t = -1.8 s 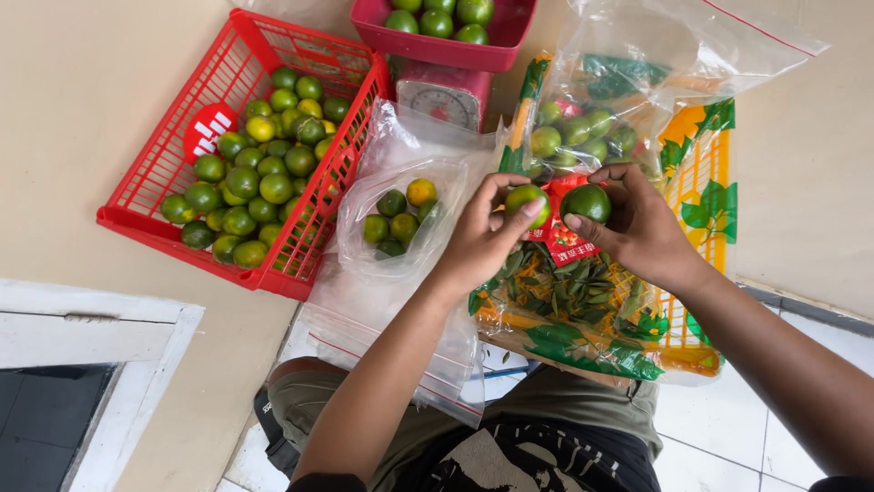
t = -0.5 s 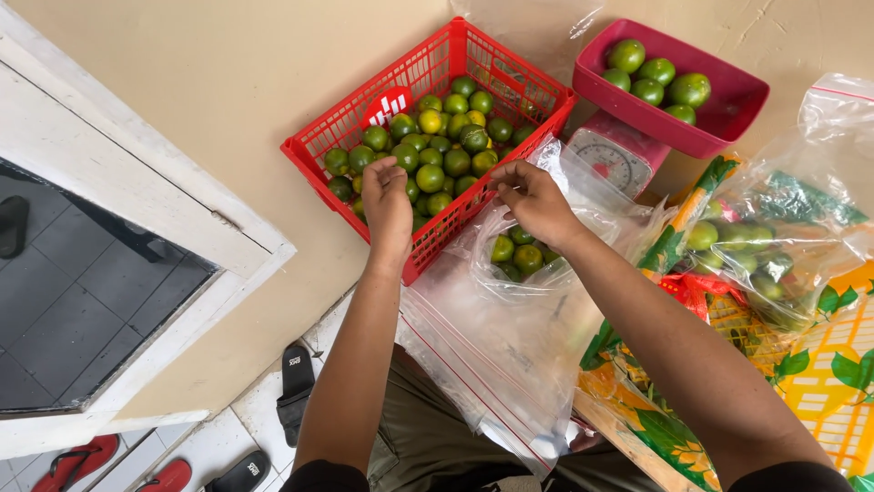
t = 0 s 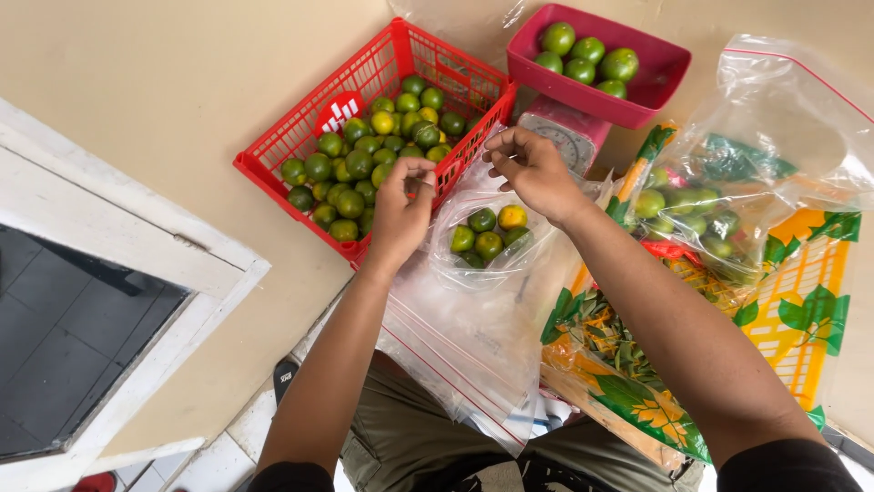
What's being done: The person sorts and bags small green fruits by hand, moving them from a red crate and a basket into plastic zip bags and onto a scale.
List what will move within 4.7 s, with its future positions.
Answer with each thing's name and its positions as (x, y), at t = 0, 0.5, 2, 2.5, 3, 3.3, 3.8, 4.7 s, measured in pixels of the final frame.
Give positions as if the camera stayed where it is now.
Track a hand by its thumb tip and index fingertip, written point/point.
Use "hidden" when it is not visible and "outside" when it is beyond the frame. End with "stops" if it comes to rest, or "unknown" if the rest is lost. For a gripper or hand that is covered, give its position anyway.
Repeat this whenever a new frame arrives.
green citrus fruit: (612, 90) hidden (524, 119) (488, 211) (469, 234) (477, 236) hidden hidden
left hand: (428, 177)/(431, 167) (572, 119)/(580, 103) (516, 110)/(517, 99) (472, 195)/(473, 179) (446, 254)/(448, 217) (464, 244)/(468, 203) (530, 140)/(536, 92) (548, 77)/(539, 55)
right hand: (495, 155)/(486, 145) (599, 101)/(595, 92) (512, 149)/(522, 101) (482, 216)/(484, 196) (479, 236)/(469, 223) (484, 221)/(476, 208) (567, 82)/(562, 73) (569, 56)/(586, 41)

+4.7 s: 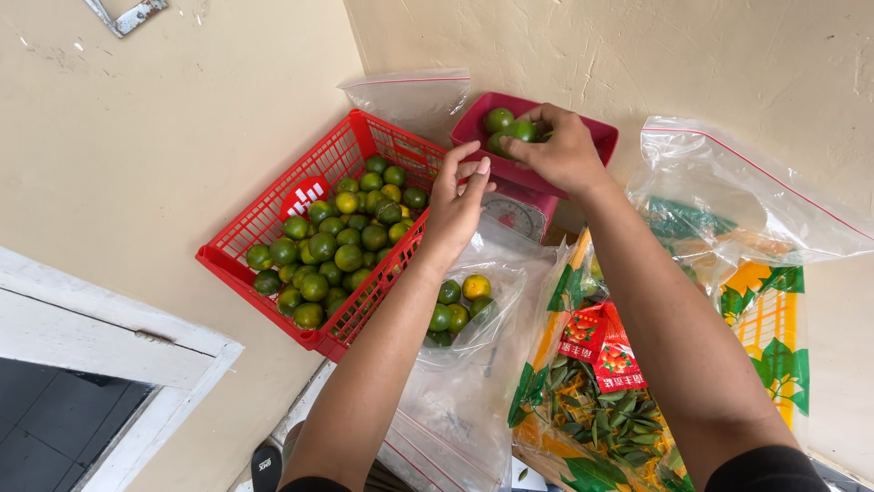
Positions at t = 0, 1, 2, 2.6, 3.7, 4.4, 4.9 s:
green citrus fruit: (501, 144) (459, 262) hidden hidden hidden hidden hidden
green citrus fruit: (504, 160) (504, 160) (504, 160) (496, 131) (445, 174) (438, 259) (421, 269)
small clear plastic bag of fruit: (460, 306) (452, 290) (462, 291) (451, 291) (451, 291) (445, 292) (437, 292)
left hand: (484, 165)/(477, 144) (431, 263)/(430, 239) (463, 241)/(467, 206) (501, 176)/(487, 148) (439, 178)/(438, 157) (414, 273)/(406, 260) (405, 262)/(400, 260)
right hand: (506, 142)/(520, 127) (448, 251)/(457, 242) (482, 203)/(478, 193) (501, 136)/(496, 133) (453, 140)/(449, 174) (431, 261)/(442, 243) (439, 270)/(431, 263)

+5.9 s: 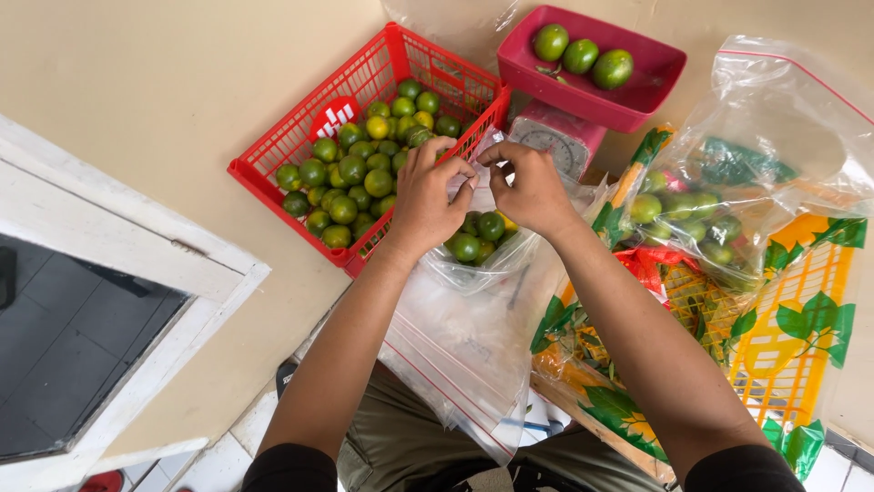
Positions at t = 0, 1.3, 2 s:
large green citrus fruit: (612, 68) (565, 50) (496, 137)
small clear plastic bag of fruit: (482, 235) (493, 219) (493, 219)
left hand: (471, 185)/(469, 179) (543, 53)/(538, 45) (469, 130)/(460, 115)
right hand: (496, 170)/(479, 163) (552, 71)/(570, 32) (491, 135)/(503, 118)

